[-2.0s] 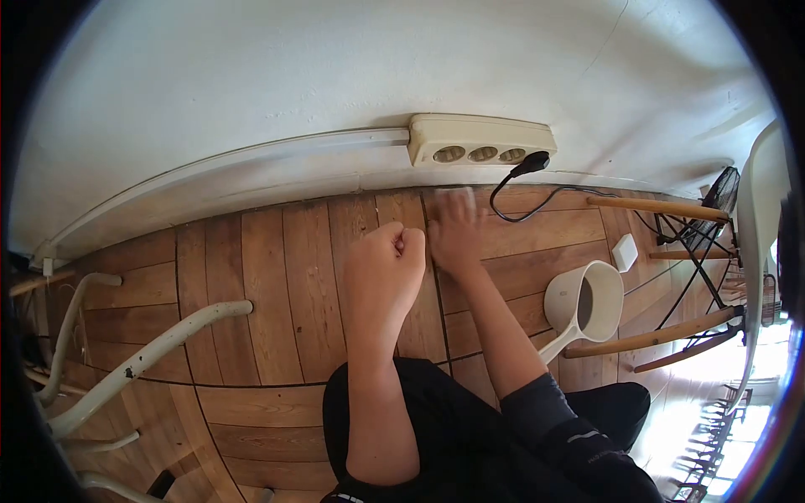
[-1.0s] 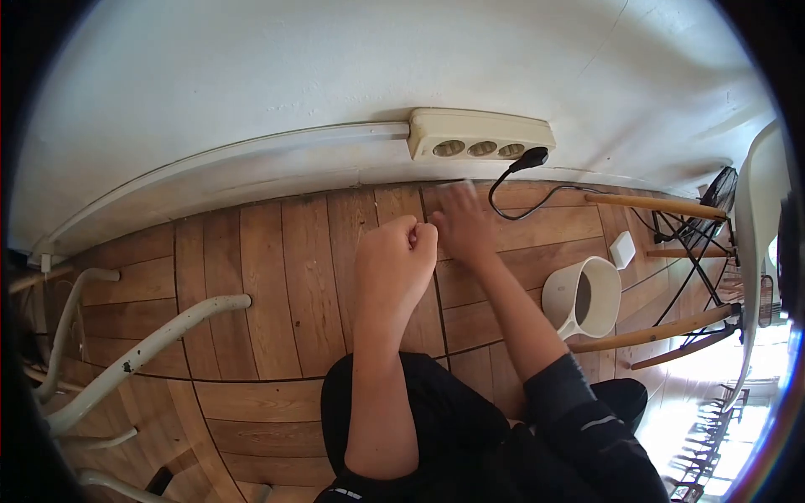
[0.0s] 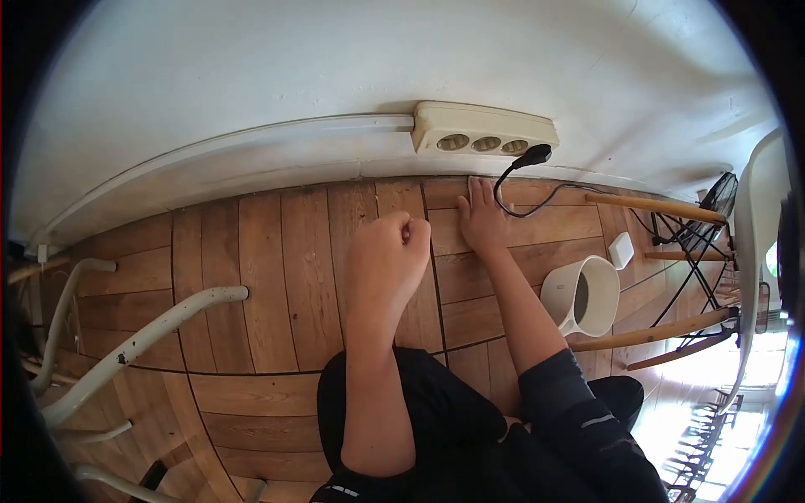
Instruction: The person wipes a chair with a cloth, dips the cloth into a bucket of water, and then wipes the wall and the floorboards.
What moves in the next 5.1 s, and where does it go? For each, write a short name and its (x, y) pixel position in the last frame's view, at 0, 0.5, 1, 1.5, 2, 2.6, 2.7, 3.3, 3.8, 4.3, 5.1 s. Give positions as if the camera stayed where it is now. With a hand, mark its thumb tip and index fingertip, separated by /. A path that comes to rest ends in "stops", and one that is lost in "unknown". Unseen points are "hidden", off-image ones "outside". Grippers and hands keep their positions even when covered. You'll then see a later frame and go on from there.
small white cleaning cloth: (482, 192) (487, 193) (484, 210) (446, 201) (424, 191) (423, 193) (385, 193) (373, 196) (442, 192) (417, 199) (414, 196)
left hand: (417, 222)/(402, 243) (414, 223)/(400, 245) (415, 225)/(401, 245) (386, 237)/(374, 261) (392, 253)/(383, 276) (400, 254)/(390, 274) (401, 254)/(391, 274) (400, 255)/(390, 273) (392, 256)/(384, 275) (385, 258)/(377, 277) (391, 232)/(387, 252)
right hand: (452, 199)/(470, 177) (452, 204)/(474, 177) (449, 222)/(473, 194) (407, 214)/(433, 186) (384, 204)/(403, 174) (397, 200)/(407, 176) (368, 204)/(376, 176) (350, 215)/(361, 187) (414, 203)/(432, 179) (382, 218)/(396, 186) (375, 213)/(394, 179)

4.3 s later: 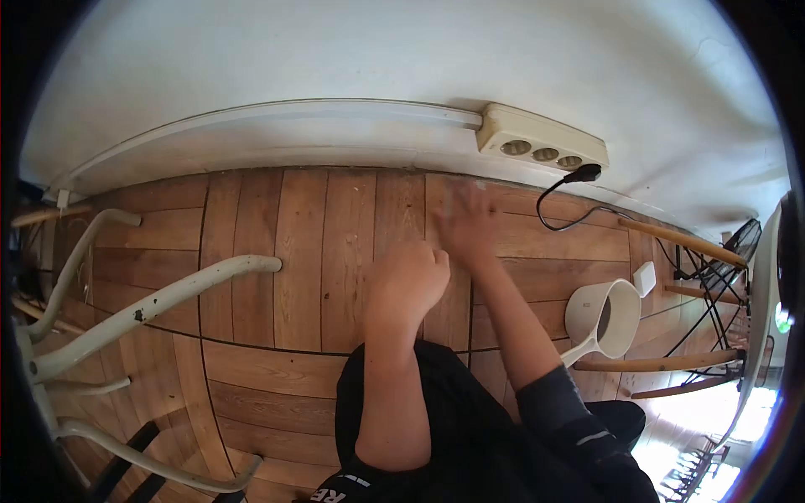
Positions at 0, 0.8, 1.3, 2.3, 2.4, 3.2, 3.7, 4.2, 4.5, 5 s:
small white cleaning cloth: (465, 197) (463, 194) (445, 190) (355, 182) (350, 183) (407, 187) (409, 188) (393, 188) (391, 186) (460, 192)
left hand: (435, 250)/(422, 268) (450, 224)/(440, 244) (441, 225)/(433, 245) (404, 235)/(399, 256) (397, 234)/(394, 256) (407, 237)/(404, 259) (414, 235)/(410, 254) (416, 235)/(410, 256) (424, 237)/(418, 257) (420, 241)/(410, 265)
right hand: (429, 211)/(447, 182) (423, 204)/(446, 175) (412, 205)/(432, 176) (324, 203)/(347, 166) (324, 205)/(342, 167) (374, 206)/(391, 173) (379, 205)/(394, 171) (371, 201)/(383, 170) (367, 200)/(379, 169) (433, 203)/(448, 175)

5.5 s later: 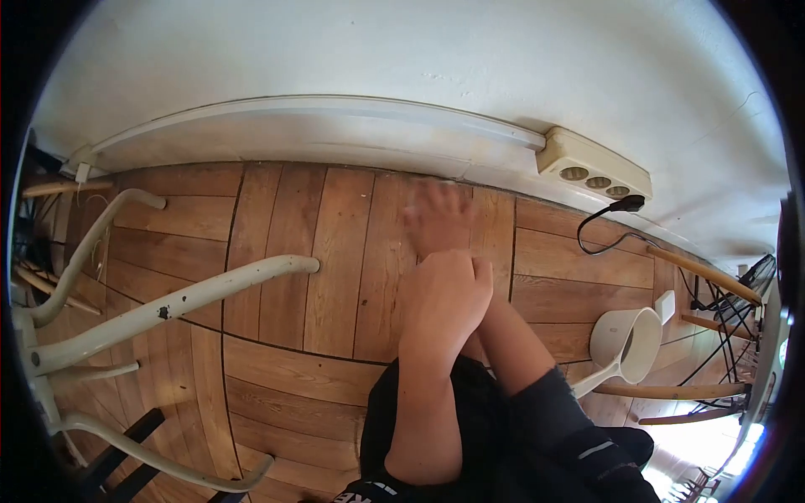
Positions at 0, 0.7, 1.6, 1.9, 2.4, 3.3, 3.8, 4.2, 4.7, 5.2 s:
small white cleaning cloth: (434, 199) (433, 194) (530, 218) (530, 245) (562, 230) (543, 283) (586, 367) (611, 436) (610, 401) (574, 386)
cream plastic water dipper with handle: (626, 343) (626, 343) (626, 343) (626, 343) (626, 343) (626, 343) (631, 344) (617, 354) (591, 374) (597, 396)
left hand: (476, 257)/(462, 277) (478, 263)/(462, 284) (490, 268)/(469, 290) (497, 267)/(477, 288) (497, 266)/(476, 287) (598, 342)/(583, 344) (592, 398)/(598, 380) (571, 415)/(582, 391) (531, 406)/(553, 385) (559, 421)/(583, 410)
right hand: (409, 208)/(423, 180) (418, 208)/(423, 181) (506, 229)/(525, 203) (499, 255)/(524, 224) (526, 221)/(554, 204) (512, 294)/(530, 270) (522, 393)/(522, 374) (610, 443)/(616, 423) (619, 397)/(622, 376) (567, 397)/(570, 377)

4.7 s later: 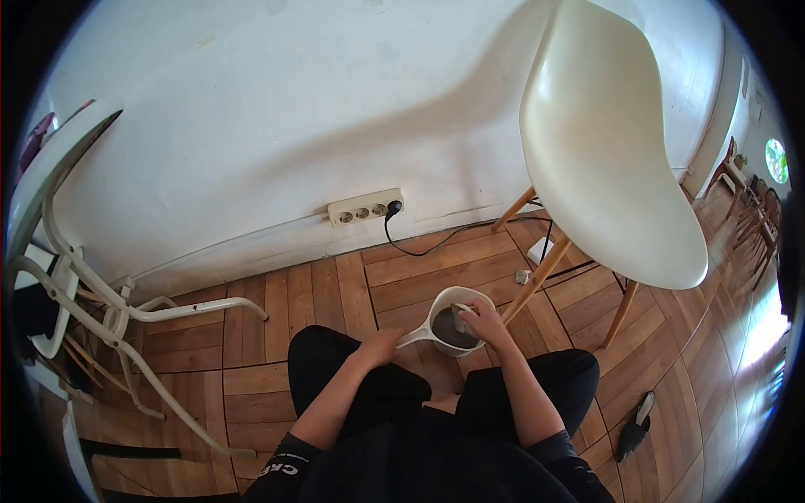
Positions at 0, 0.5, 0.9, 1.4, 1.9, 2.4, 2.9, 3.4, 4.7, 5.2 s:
small white cleaning cloth: (464, 318) (458, 338) (460, 318) (451, 311) (454, 308) (450, 323) (458, 313) (456, 315) hidden hidden
left hand: (395, 346)/(407, 328) (410, 340)/(418, 323) (419, 342)/(425, 325) (418, 342)/(426, 328) (419, 345)/(427, 329) (421, 345)/(427, 328) (421, 345)/(427, 328) (419, 343)/(425, 328) (416, 337)/(421, 321) (410, 331)/(414, 313)
right hand: (460, 309)/(461, 298) (454, 346)/(451, 334) (462, 319)/(455, 307) (434, 308)/(452, 310) (444, 297)/(449, 309) (447, 326)/(452, 314) (444, 315)/(458, 307) (434, 311)/(452, 317) (451, 298)/(455, 309) (451, 302)/(456, 312)

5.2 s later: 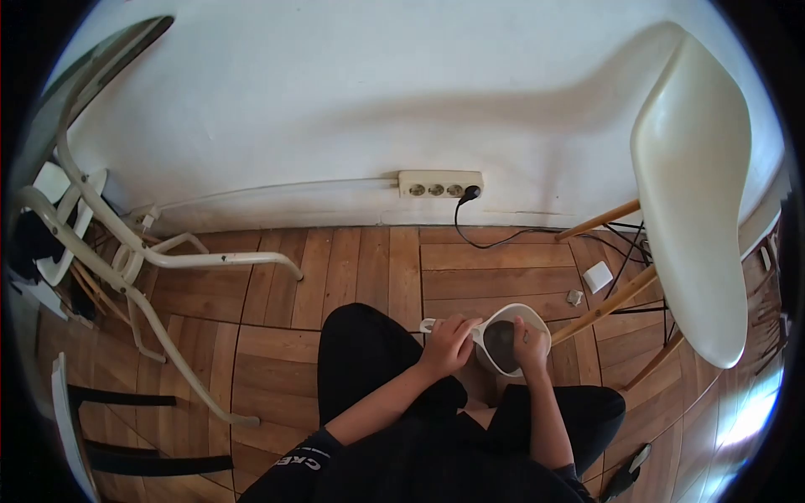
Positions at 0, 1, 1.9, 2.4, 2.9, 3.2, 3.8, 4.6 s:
small white cleaning cloth: hidden hidden (545, 70) (388, 53) (357, 67) (522, 91) (285, 112) (433, 123)
cream plastic water dipper with handle: (513, 340) (428, 233) stops
left hand: (468, 335)/(479, 318) (453, 261)/(453, 244) (436, 235)/(435, 226) (435, 223)/(434, 214) (427, 231)/(427, 223) (434, 228)/(433, 218) (418, 227)/(416, 217) (434, 225)/(434, 215)
right hand: (517, 314)/(515, 324) (510, 308)/(515, 321) (533, 73)/(552, 62) (359, 90)/(374, 45) (349, 114)/(340, 71) (492, 117)/(508, 83) (291, 149)/(267, 122) (432, 156)/(410, 129)

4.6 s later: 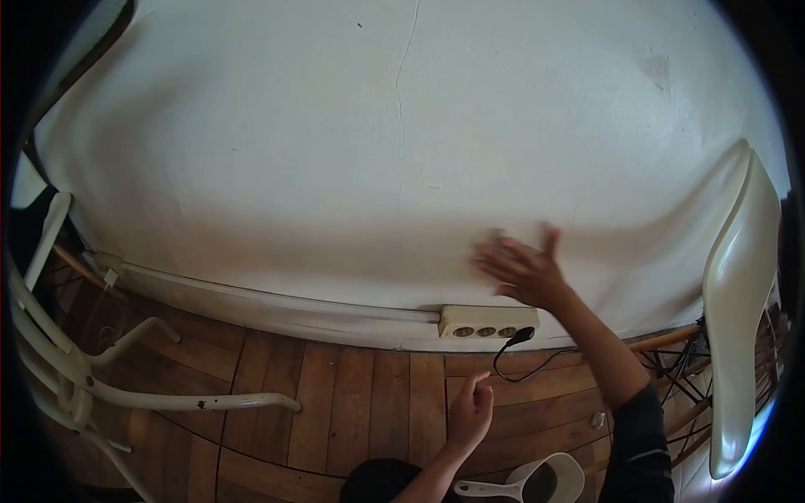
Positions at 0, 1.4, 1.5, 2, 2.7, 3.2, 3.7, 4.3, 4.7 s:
small white cleaning cloth: (506, 251) (371, 230) (324, 216) (597, 257) (350, 155) (577, 227) (478, 239) (451, 258) (569, 292)
right hand: (493, 293)/(477, 259) (372, 287)/(342, 245) (321, 275)/(293, 228) (562, 282)/(575, 248) (333, 239)/(310, 173) (542, 267)/(549, 226) (455, 290)/(445, 244) (439, 311)/(418, 267) (558, 331)/(544, 298)

